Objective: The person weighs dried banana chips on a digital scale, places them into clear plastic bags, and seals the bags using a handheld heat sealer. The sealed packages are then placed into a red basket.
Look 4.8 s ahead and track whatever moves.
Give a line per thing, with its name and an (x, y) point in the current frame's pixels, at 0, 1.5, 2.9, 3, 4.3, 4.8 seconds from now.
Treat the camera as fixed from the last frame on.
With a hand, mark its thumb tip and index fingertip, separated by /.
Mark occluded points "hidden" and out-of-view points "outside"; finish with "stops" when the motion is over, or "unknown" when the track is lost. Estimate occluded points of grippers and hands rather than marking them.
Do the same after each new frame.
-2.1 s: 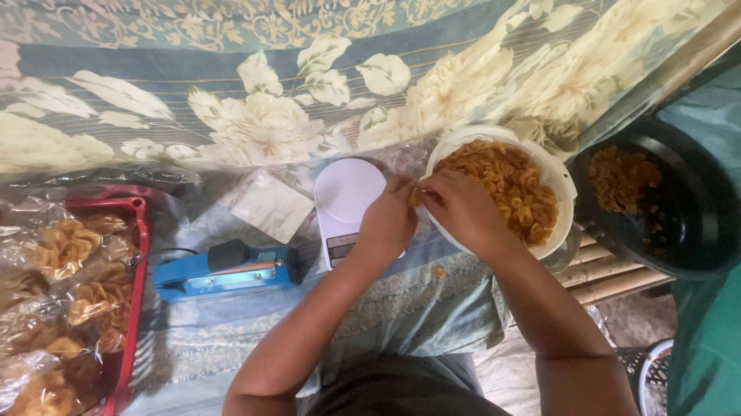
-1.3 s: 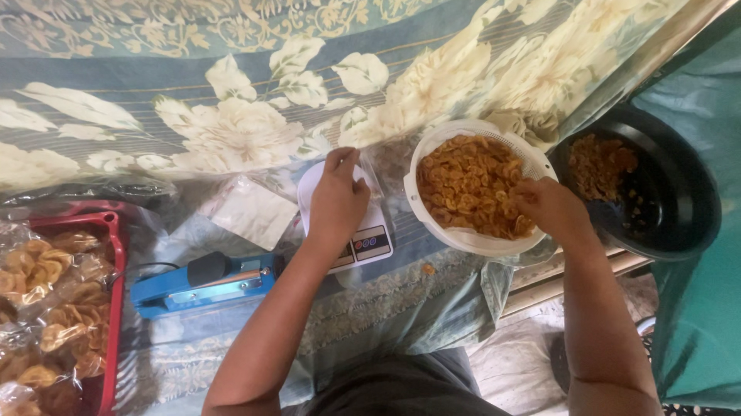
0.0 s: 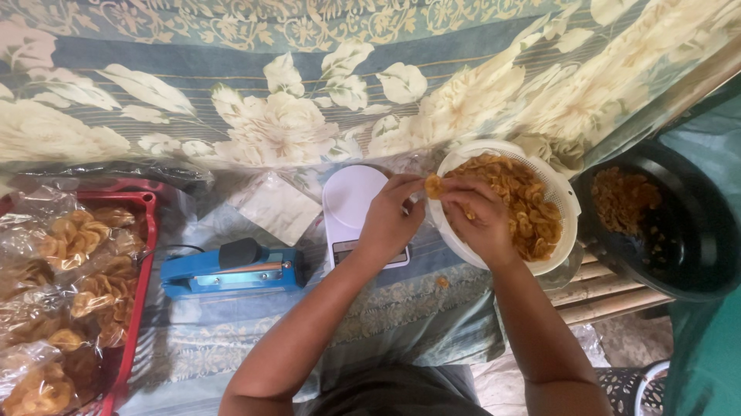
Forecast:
small clear plastic bag: (417, 210) (439, 211) (426, 217) (425, 215) (421, 202) (402, 198)
small stack of banana chips: (433, 186) (447, 189) (425, 230) (426, 229) (424, 217) (404, 208)
yellow banana chip: hidden hidden (444, 184) (449, 178) (483, 195) hidden
left hand: (421, 205)/(428, 181) (443, 200)/(441, 180) (431, 195)/(436, 184) (424, 195)/(430, 179) (418, 202)/(421, 174) (394, 193)/(397, 166)
right hand: (444, 204)/(442, 195) (454, 199)/(455, 180) (450, 182)/(452, 167) (449, 180)/(454, 163) (492, 194)/(491, 182) (502, 171)/(503, 172)

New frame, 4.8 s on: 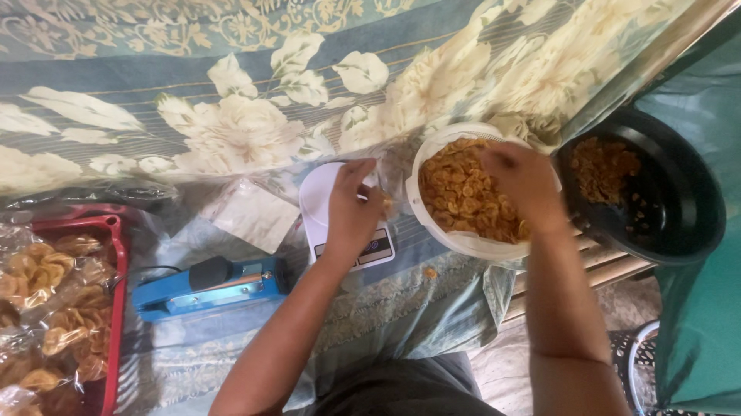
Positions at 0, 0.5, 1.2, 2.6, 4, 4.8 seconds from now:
right hand: (484, 160)/(485, 161) (536, 188)/(535, 178) (520, 212)/(526, 200) (455, 166)/(458, 157) (496, 178)/(491, 168) (484, 193)/(487, 183)

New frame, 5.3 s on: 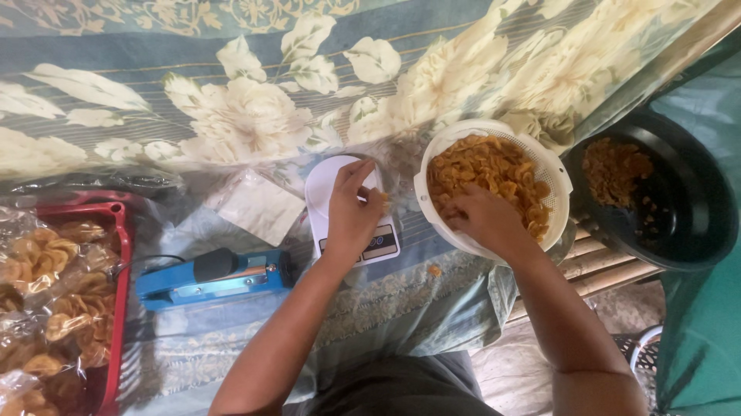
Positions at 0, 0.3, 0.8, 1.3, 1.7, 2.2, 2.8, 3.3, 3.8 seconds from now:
small clear plastic bag: (381, 191) (387, 189) (391, 187) (386, 189) (401, 194) (386, 186) (397, 193) (413, 201) (437, 200)
small stack of banana chips: (383, 199) (388, 199) (392, 190) (386, 189) (404, 197) (386, 186) (399, 198) (420, 177) (444, 182)
round banana chip: hidden hidden hidden hidden hidden hidden (449, 178) (423, 172) hidden
left hand: (373, 192)/(375, 160) (380, 196)/(381, 166) (383, 191)/(383, 160) (377, 190)/(376, 159) (398, 202)/(399, 171) (381, 190)/(379, 158) (393, 200)/(393, 171) (416, 192)/(418, 177) (443, 202)/(443, 177)
right hand: (451, 221)/(453, 213) (458, 198)/(462, 187) (423, 169)/(424, 157) (460, 189)/(461, 184) (437, 182)/(435, 175) (433, 214)/(432, 197) (463, 178)/(463, 176) (432, 181)/(428, 167) (451, 189)/(453, 160)

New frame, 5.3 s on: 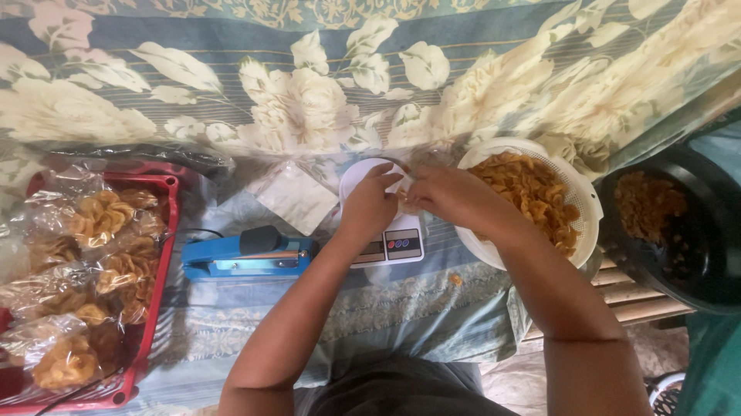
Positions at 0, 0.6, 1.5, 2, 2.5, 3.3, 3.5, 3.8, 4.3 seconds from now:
small clear plastic bag: (404, 193) (405, 187) (426, 181) (438, 185) (425, 180) (432, 186) (427, 183) (434, 187) (441, 190)
small stack of banana chips: (402, 195) (403, 193) (416, 181) (436, 189) (416, 179) (423, 184) (419, 180) (423, 185) (435, 188)
left hand: (387, 197)/(398, 179) (392, 184)/(395, 166) (416, 183)/(419, 163) (434, 190)/(437, 166) (419, 179)/(421, 161) (424, 187)/(427, 162) (421, 184)/(424, 162) (425, 189)/(429, 166) (436, 197)/(440, 171)
right hand: (414, 199)/(415, 198) (457, 177)/(452, 151) (501, 178)/(508, 171) (452, 177)/(460, 172) (500, 168)/(506, 165) (474, 164)/(480, 162) (477, 189)/(491, 185) (486, 179)/(492, 177) (442, 183)/(456, 179)

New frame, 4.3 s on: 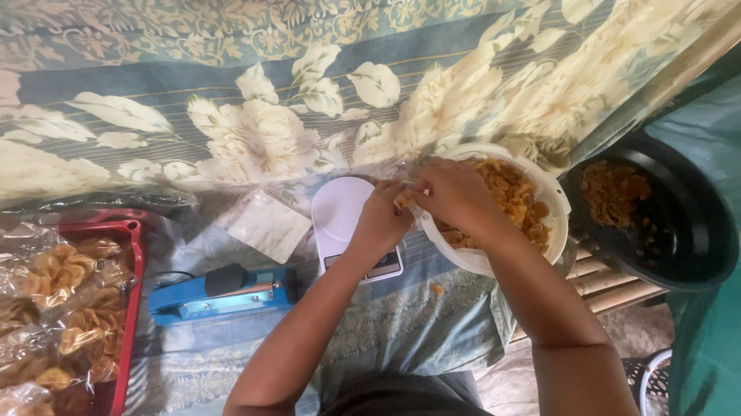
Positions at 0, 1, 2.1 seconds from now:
small clear plastic bag: (409, 202) (400, 195) (425, 212)
small stack of banana chips: (403, 201) (390, 196) (424, 208)
left hand: (404, 210)/(406, 184) (398, 206)/(395, 175) (426, 208)/(429, 197)
right hand: (408, 196)/(422, 191) (490, 179)/(490, 175) (442, 207)/(438, 197)

